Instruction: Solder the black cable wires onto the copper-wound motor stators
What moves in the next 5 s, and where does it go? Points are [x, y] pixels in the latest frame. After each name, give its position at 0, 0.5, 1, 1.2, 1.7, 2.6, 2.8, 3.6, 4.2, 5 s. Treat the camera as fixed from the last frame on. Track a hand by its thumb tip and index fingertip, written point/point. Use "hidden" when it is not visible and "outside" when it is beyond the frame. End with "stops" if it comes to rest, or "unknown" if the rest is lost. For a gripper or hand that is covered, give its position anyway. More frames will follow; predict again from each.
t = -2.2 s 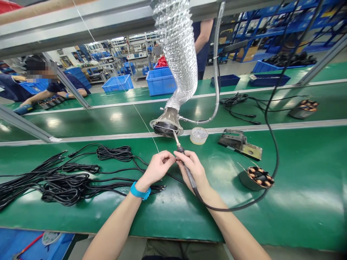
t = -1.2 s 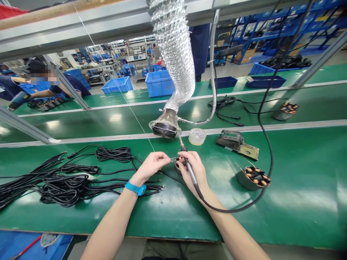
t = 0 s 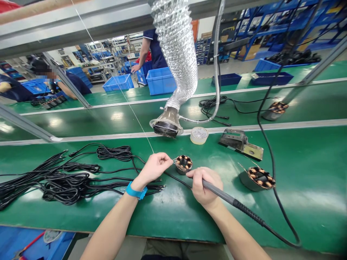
grey soldering iron: [211, 187] [215, 186] [212, 184] [214, 186] [215, 186] [219, 186] [219, 184] [187, 165] [209, 169] [275, 193]
copper-wound motor stator: [183, 164] [183, 164] [183, 164] [183, 164] [183, 164] [183, 164] [183, 164] [179, 164] [183, 161] [183, 149]
black cable: [141, 160] [140, 161] [140, 161] [140, 161] [141, 161] [141, 164] [139, 164] [150, 171] [150, 178] [181, 172]
thin silver solder wire: [141, 126] [141, 125] [141, 126] [141, 126] [141, 126] [138, 116] [137, 116] [140, 120] [138, 111] [134, 116]
left hand: [174, 161]/[170, 166] [174, 161]/[169, 166] [174, 161]/[170, 166] [174, 161]/[170, 166] [173, 161]/[170, 166] [178, 161]/[174, 163] [178, 160]/[175, 163] [178, 162]/[175, 169] [180, 148]/[179, 152] [175, 164]/[178, 170]
right hand: [196, 171]/[189, 177] [200, 169]/[191, 174] [197, 169]/[189, 175] [200, 170]/[191, 175] [201, 170]/[192, 175] [205, 168]/[195, 172] [205, 168]/[196, 172] [185, 164]/[178, 153] [199, 162]/[199, 149] [260, 185]/[268, 173]

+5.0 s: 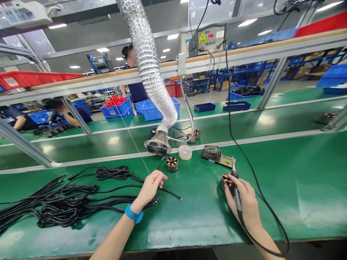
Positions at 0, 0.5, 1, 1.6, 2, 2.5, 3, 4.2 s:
grey soldering iron: [236, 190] [195, 185] [182, 181] [186, 181] [185, 181] [185, 182] [187, 178] [187, 178]
copper-wound motor stator: [228, 183] [190, 180] [176, 177] [178, 183] [177, 184] [178, 184] [178, 178] [178, 178]
thin silver solder wire: [132, 138] [136, 139] [134, 135] [133, 136] [135, 134] [132, 137] [135, 144] [141, 142]
left hand: [163, 174]/[167, 180] [178, 184]/[176, 180] [168, 171]/[170, 174] [167, 170]/[171, 173] [164, 176]/[164, 181] [166, 176]/[170, 180] [170, 178]/[173, 186] [174, 197]/[174, 193]
right hand: [227, 186]/[230, 175] [190, 183]/[188, 173] [174, 180]/[175, 169] [179, 188]/[177, 174] [180, 189]/[176, 174] [177, 188]/[176, 173] [177, 182]/[178, 170] [176, 181]/[178, 169]

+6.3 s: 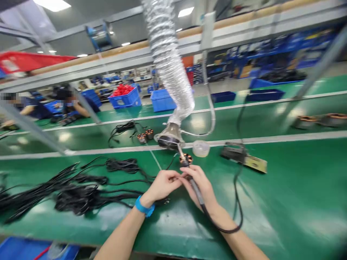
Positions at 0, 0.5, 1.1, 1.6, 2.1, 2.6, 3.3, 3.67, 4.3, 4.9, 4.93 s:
grey soldering iron: [192, 182] [190, 179] [206, 176] [214, 184] [217, 185] [217, 185] [219, 187] [219, 187] [216, 186] [192, 181] [192, 181]
black cable: [178, 178] [169, 175] [172, 170] [173, 170] [173, 170] [173, 170] [173, 170] [173, 170] [173, 170] [173, 174] [172, 174]
left hand: [183, 182]/[185, 183] [179, 178]/[180, 181] [179, 168]/[178, 173] [178, 168]/[178, 173] [178, 168]/[178, 173] [178, 168]/[177, 173] [177, 168]/[178, 172] [177, 168]/[177, 172] [178, 168]/[177, 173] [180, 173]/[181, 177] [180, 173]/[181, 177]
right hand: [184, 177]/[180, 170] [182, 175]/[179, 169] [195, 168]/[192, 163] [201, 175]/[195, 178] [204, 175]/[197, 177] [203, 176]/[197, 178] [205, 176]/[198, 178] [205, 176]/[198, 178] [202, 175]/[196, 176] [185, 175]/[180, 166] [185, 175]/[180, 166]

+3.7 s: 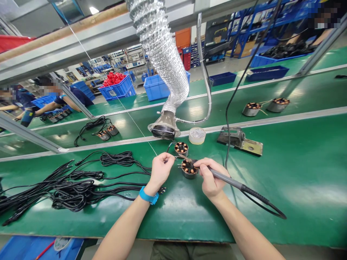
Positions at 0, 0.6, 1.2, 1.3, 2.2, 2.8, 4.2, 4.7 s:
grey soldering iron: [216, 174] [213, 173] [189, 170] [188, 170] [217, 177] [216, 176] [221, 174] [221, 177]
right hand: [202, 164]/[195, 166] [199, 163]/[193, 165] [182, 164]/[176, 155] [182, 164]/[176, 156] [204, 166]/[196, 174] [202, 165]/[193, 173] [207, 163]/[198, 170] [208, 164]/[198, 170]

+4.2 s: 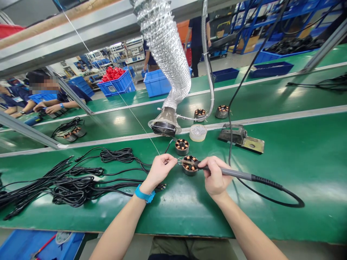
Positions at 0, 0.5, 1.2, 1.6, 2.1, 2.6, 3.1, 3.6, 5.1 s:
grey soldering iron: [223, 171] [223, 174] [188, 166] [189, 171] [189, 175] [214, 200] [207, 200] [208, 198] [213, 197]
thin silver solder wire: [142, 126] [141, 127] [135, 119] [137, 116] [136, 118] [139, 126] stops
right hand: [209, 160]/[200, 167] [210, 162]/[199, 167] [183, 161]/[175, 153] [185, 166]/[176, 159] [184, 167]/[176, 160] [203, 188]/[197, 187] [196, 189]/[191, 188] [199, 188]/[193, 187] [204, 187]/[198, 185]

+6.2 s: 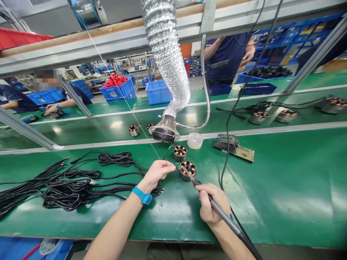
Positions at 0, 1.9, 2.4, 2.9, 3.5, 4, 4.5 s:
grey soldering iron: [211, 201] hidden hidden [226, 180] outside outside outside
copper-wound motor stator: [134, 131] [118, 134] [125, 132] [121, 136] [169, 178] [246, 207] [246, 206]
copper-wound motor stator: [151, 129] [151, 129] [143, 126] [132, 133] [174, 161] [201, 172] [215, 178]
black cable: [173, 168] [161, 182] [161, 182] [161, 182] hidden hidden hidden
thin silver solder wire: [140, 126] hidden hidden hidden [170, 111] [160, 109] hidden
left hand: [177, 167]/[173, 170] [122, 129]/[120, 129] [131, 128]/[128, 129] [127, 132]/[125, 129] [168, 170]/[173, 154] [239, 196]/[247, 188] [231, 122]/[226, 120]

